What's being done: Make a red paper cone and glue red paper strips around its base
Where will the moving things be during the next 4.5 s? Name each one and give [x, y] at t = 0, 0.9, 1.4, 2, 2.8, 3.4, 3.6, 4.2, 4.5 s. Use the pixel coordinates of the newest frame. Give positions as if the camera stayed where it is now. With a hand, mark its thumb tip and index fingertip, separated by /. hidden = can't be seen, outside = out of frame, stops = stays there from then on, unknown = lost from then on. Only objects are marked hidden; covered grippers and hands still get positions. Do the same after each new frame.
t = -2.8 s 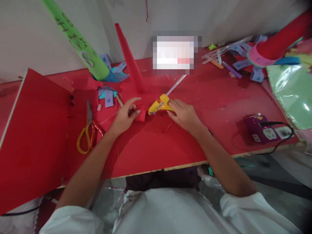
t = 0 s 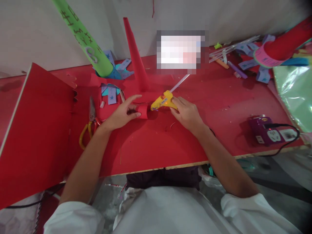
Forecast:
left hand: [141, 114]/[141, 98] [139, 109]/[141, 103] [140, 109]/[141, 105] [139, 116]/[141, 103] [140, 111]/[142, 105] [139, 113]/[141, 102] stops

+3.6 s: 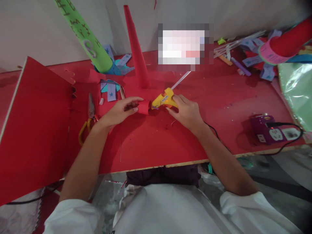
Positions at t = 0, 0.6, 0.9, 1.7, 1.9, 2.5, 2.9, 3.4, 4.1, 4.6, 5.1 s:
yellow hot glue gun: [165, 98] [166, 97] [166, 97] [166, 96] [166, 96] [166, 96] [167, 95] [168, 95] [184, 92] [182, 94] [180, 93]
red scalloped paper ring: [144, 107] [144, 108] [144, 108] [144, 108] [144, 107] [144, 106] [144, 105] [144, 105] [143, 105] [146, 101] [153, 107]
left hand: [139, 109]/[142, 100] [139, 106]/[142, 100] [139, 106]/[141, 99] [139, 107]/[142, 100] [139, 106]/[141, 99] [140, 106]/[141, 99] [139, 106]/[141, 99] [138, 105]/[140, 97] [138, 104]/[139, 93] [139, 104]/[144, 96] [145, 114]/[160, 108]
right hand: [170, 106]/[170, 99] [173, 105]/[170, 99] [176, 106]/[170, 99] [169, 105]/[170, 99] [171, 105]/[170, 99] [173, 105]/[170, 99] [174, 104]/[170, 97] [168, 104]/[172, 96] [179, 102]/[187, 95] [185, 94]/[180, 93] [164, 110]/[157, 112]

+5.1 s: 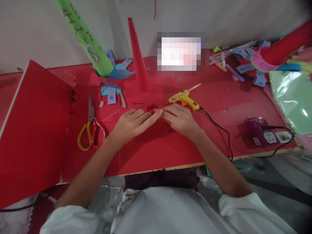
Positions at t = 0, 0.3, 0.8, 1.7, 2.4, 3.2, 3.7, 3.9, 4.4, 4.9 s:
red scalloped paper ring: [154, 110] [155, 112] [158, 98] [125, 27] [132, 63] [137, 73] [138, 74] [137, 75] [140, 78] [140, 81]
left hand: [146, 118]/[160, 111] [148, 120]/[161, 114] [119, 98]/[124, 91] [125, 97]/[130, 94] [125, 98]/[130, 95] [129, 95]/[126, 86] [142, 75]/[136, 57] [142, 77]/[137, 62] [142, 78]/[138, 64] [132, 70]/[137, 58]
right hand: [164, 114]/[157, 115] [163, 116]/[160, 120] [173, 107]/[165, 109] [147, 34]/[140, 46] [148, 63]/[144, 75] [148, 70]/[142, 79] [147, 69]/[143, 77] [146, 69]/[140, 65] [140, 74]/[141, 54] [141, 74]/[137, 50]

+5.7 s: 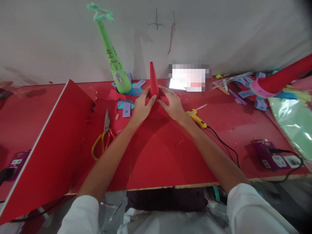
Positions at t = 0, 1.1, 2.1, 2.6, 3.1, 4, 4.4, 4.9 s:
red scalloped paper ring: [155, 99] [156, 101] [156, 103] [157, 103] [156, 105] [167, 118] stops
red paper cone with round base: [154, 84] [156, 85] [156, 85] [158, 85] [172, 85] [173, 104] [172, 100] [172, 100]
left hand: [156, 96]/[156, 87] [156, 98]/[156, 91] [156, 101]/[156, 93] [158, 101]/[156, 93] [155, 89]/[155, 83] [157, 98]/[158, 93] [151, 87]/[153, 86] [152, 86]/[153, 86]
right hand: [157, 99]/[156, 86] [157, 101]/[154, 90] [156, 101]/[156, 89] [158, 101]/[157, 86] [164, 86]/[167, 74] [174, 89]/[173, 86] [196, 64]/[184, 75] [196, 71]/[202, 62]

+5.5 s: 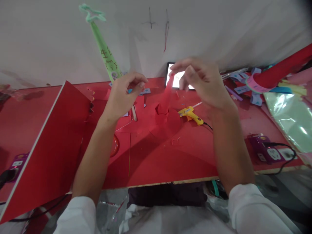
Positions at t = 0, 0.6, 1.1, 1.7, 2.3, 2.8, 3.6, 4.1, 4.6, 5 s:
red scalloped paper ring: [161, 116] [154, 106] [152, 111] [155, 123] [156, 117] [150, 107] [149, 105] [150, 104] [150, 105] [153, 100]
red paper cone with round base: [166, 98] [167, 86] [162, 87] [159, 95] [158, 93] [147, 81] [150, 85] [149, 83] [150, 83] [151, 75]
left hand: [146, 83]/[148, 85] [143, 77]/[144, 80] [145, 77]/[145, 80] [152, 91]/[157, 90] [159, 96]/[161, 78] [148, 84]/[148, 77] [152, 86]/[150, 79] [148, 101]/[147, 88] [147, 102]/[150, 94] [151, 98]/[149, 90]
right hand: [179, 73]/[172, 73] [164, 86]/[164, 81] [161, 84]/[162, 74] [156, 87]/[155, 78] [153, 89]/[154, 78] [170, 75]/[174, 67] [166, 81]/[169, 77] [170, 85]/[170, 82] [158, 100]/[157, 99] [159, 99]/[156, 98]

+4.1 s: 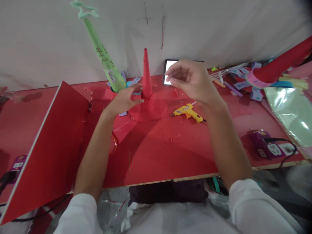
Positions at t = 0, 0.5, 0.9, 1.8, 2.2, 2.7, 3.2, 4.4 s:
red paper cone with round base: [147, 81] [147, 81] [148, 73] [153, 78] [153, 81] [153, 81] [152, 81] [150, 81]
left hand: [146, 100]/[145, 87] [145, 101]/[148, 93] [149, 96]/[147, 88] [153, 101]/[151, 92] [154, 101]/[153, 93] [155, 102]/[154, 94] [155, 102]/[153, 94] [156, 101]/[151, 92]
right hand: [167, 82]/[166, 79] [156, 98]/[155, 98] [157, 97]/[154, 97] [157, 98]/[152, 91] [157, 100]/[152, 92] [156, 100]/[153, 96] [158, 99]/[155, 93] [186, 115]/[191, 109]

